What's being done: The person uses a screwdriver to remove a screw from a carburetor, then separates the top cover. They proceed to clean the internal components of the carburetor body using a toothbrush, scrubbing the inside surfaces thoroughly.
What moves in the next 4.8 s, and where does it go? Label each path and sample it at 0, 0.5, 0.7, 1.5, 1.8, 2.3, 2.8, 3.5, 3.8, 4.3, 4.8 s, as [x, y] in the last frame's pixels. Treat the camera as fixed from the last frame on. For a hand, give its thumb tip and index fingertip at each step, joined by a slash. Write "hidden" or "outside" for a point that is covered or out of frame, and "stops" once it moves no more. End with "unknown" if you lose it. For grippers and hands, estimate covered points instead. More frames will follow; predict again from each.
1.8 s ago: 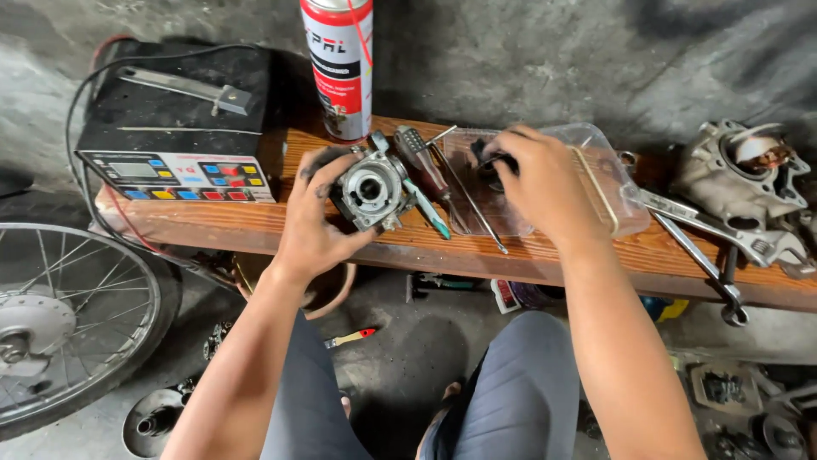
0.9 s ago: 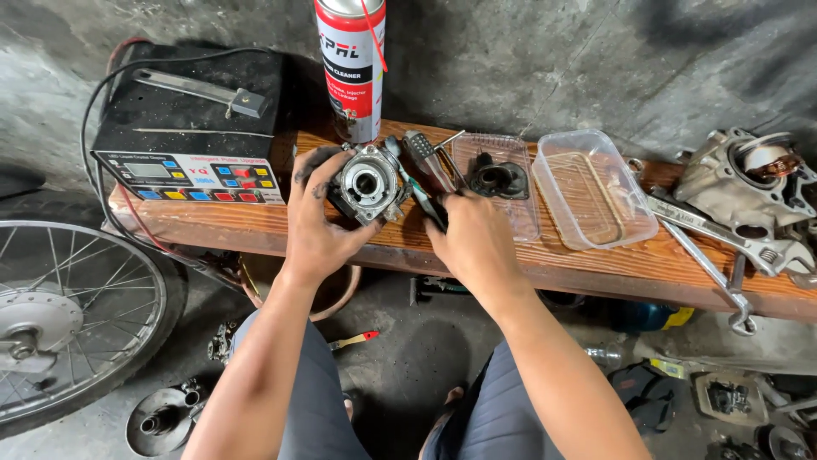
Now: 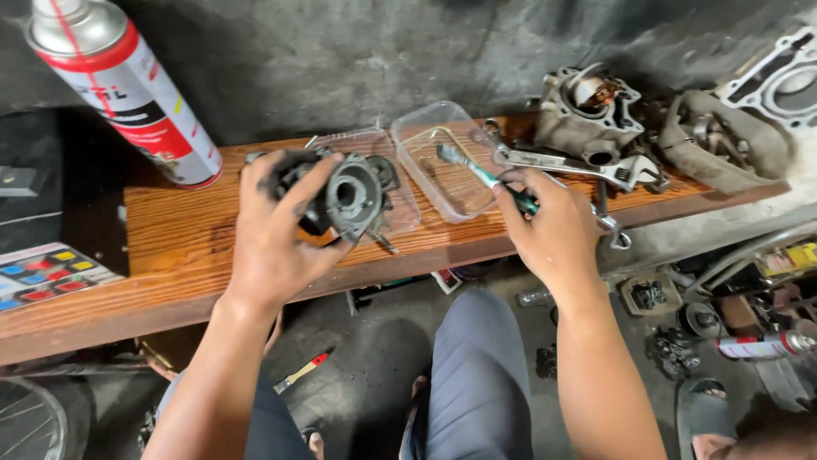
metal carburetor body: [334, 195] [395, 163] [406, 153] [441, 134] [443, 124] [446, 115] [456, 121] [464, 130] [460, 132] [447, 126] [450, 127]
green and white toothbrush: [488, 178] [506, 177] [506, 175] [513, 190] [522, 185] [499, 199] [502, 187] [527, 162] [533, 179] [516, 181] [537, 184]
left hand: [347, 227]/[336, 160] [398, 196]/[408, 123] [405, 189]/[421, 116] [428, 166]/[463, 108] [436, 161]/[459, 92] [447, 153]/[458, 77] [451, 162]/[457, 82] [451, 168]/[465, 92] [451, 171]/[463, 89] [432, 160]/[448, 89] [438, 167]/[450, 87]
right hand: [495, 190]/[502, 184] [509, 189]/[514, 188] [508, 193]/[512, 188] [525, 211]/[524, 201] [526, 210]/[530, 198] [502, 241]/[509, 228] [502, 221]/[509, 217] [525, 198]/[532, 201] [532, 214]/[536, 216] [524, 198]/[525, 194] [545, 210]/[546, 195]

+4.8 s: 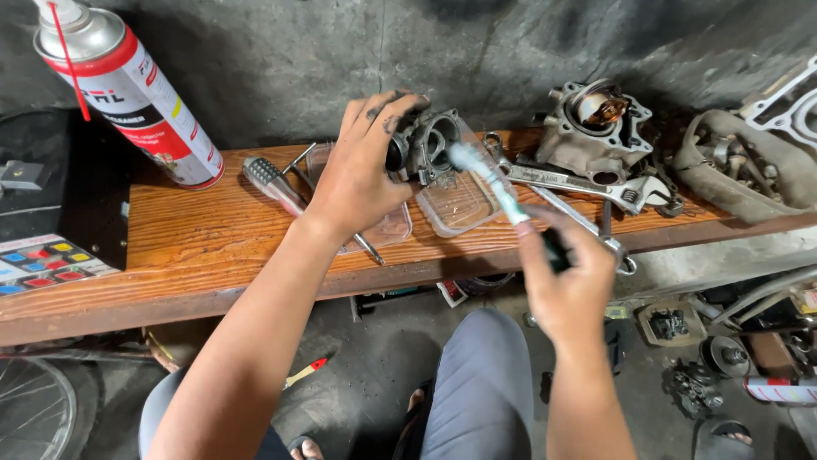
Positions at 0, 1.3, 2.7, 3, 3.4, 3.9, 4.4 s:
metal carburetor body: [423, 143] [433, 148] [420, 144] [421, 147] [427, 138] [429, 129] [435, 126]
green and white toothbrush: [508, 202] [489, 176] [495, 205] [482, 196] [512, 204] [489, 204] [472, 225]
left hand: [413, 183]/[419, 103] [421, 181]/[430, 104] [415, 180]/[414, 105] [417, 174]/[419, 111] [412, 159]/[440, 117] [414, 158]/[451, 118] [436, 147]/[443, 101]
right hand: [521, 227]/[522, 212] [493, 211]/[500, 215] [495, 219]/[504, 213] [484, 207]/[486, 203] [520, 225]/[520, 211] [492, 232]/[494, 229] [468, 264]/[479, 251]

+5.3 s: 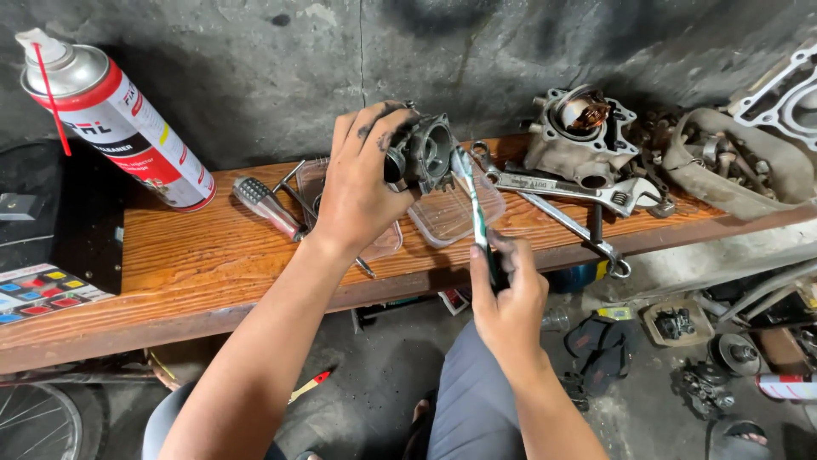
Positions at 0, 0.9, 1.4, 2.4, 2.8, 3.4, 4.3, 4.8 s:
green and white toothbrush: [477, 217] [475, 204] [498, 209] [463, 225] [471, 207] [476, 221] [480, 214] [475, 209]
left hand: [407, 176]/[410, 117] [406, 180]/[415, 123] [391, 175]/[412, 123] [405, 168]/[402, 118] [399, 184]/[422, 135] [401, 188]/[419, 130] [410, 197]/[413, 116] [412, 189]/[411, 109]
right hand: [478, 247]/[488, 247] [473, 219]/[480, 214] [511, 232]/[507, 215] [469, 249]/[475, 254] [471, 220]/[474, 216] [478, 249]/[486, 241] [484, 237]/[486, 227] [484, 238]/[490, 239]

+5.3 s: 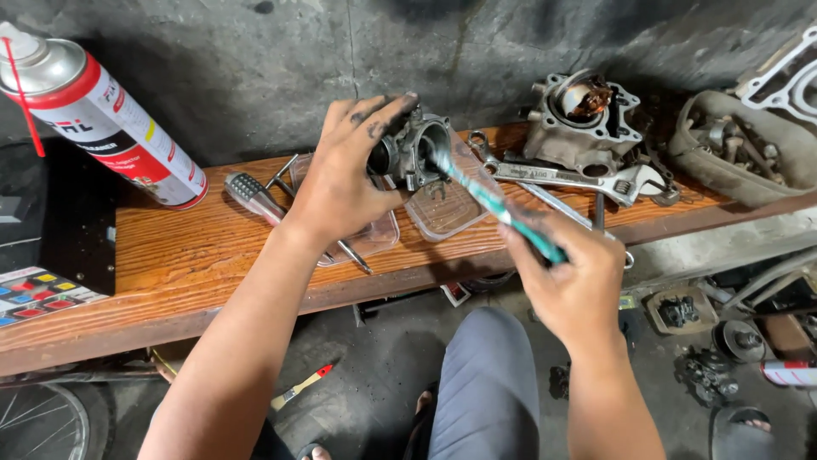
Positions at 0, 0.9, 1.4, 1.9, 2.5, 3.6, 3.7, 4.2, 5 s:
metal carburetor body: [410, 147] [403, 147] [403, 150] [406, 146] [408, 152] [400, 122] [400, 117] [402, 124] [416, 137]
green and white toothbrush: [494, 204] [498, 205] [493, 184] [466, 181] [468, 202] [471, 197] [476, 195] [488, 201] [492, 168]
left hand: [399, 187]/[407, 99] [387, 177]/[402, 97] [405, 188]/[408, 87] [411, 187]/[406, 86] [412, 195]/[410, 95] [412, 149]/[462, 134] [419, 147]/[465, 136] [410, 167]/[391, 72] [426, 181]/[406, 88]
right hand: [504, 229]/[509, 230] [505, 227]/[512, 222] [499, 200]/[503, 186] [469, 217]/[477, 200] [472, 240]/[482, 232] [475, 207]/[482, 205] [479, 205]/[488, 206] [495, 226]/[502, 220] [490, 203]/[501, 206]

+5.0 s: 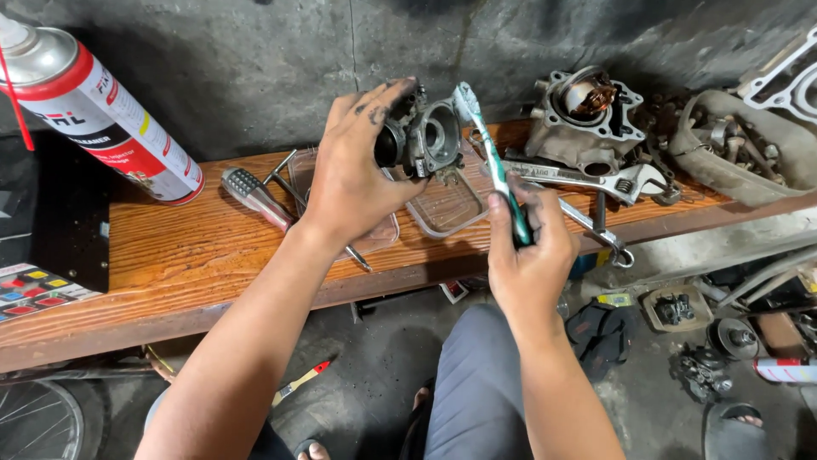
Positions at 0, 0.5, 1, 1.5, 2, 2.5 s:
metal carburetor body: [419, 133] [410, 123] [406, 127] [393, 119] [352, 119] [362, 136]
green and white toothbrush: [495, 166] [498, 190] [482, 202] [494, 188] [452, 181] [452, 183]
left hand: [428, 178]/[409, 83] [420, 164]/[395, 69] [410, 159]/[394, 76] [410, 152]/[373, 70] [375, 151]/[310, 79] [367, 93]/[363, 131]
right hand: [493, 202]/[503, 205] [501, 225]/[512, 220] [489, 235]/[495, 234] [500, 207]/[508, 194] [462, 193]/[473, 187] [465, 192]/[466, 179]

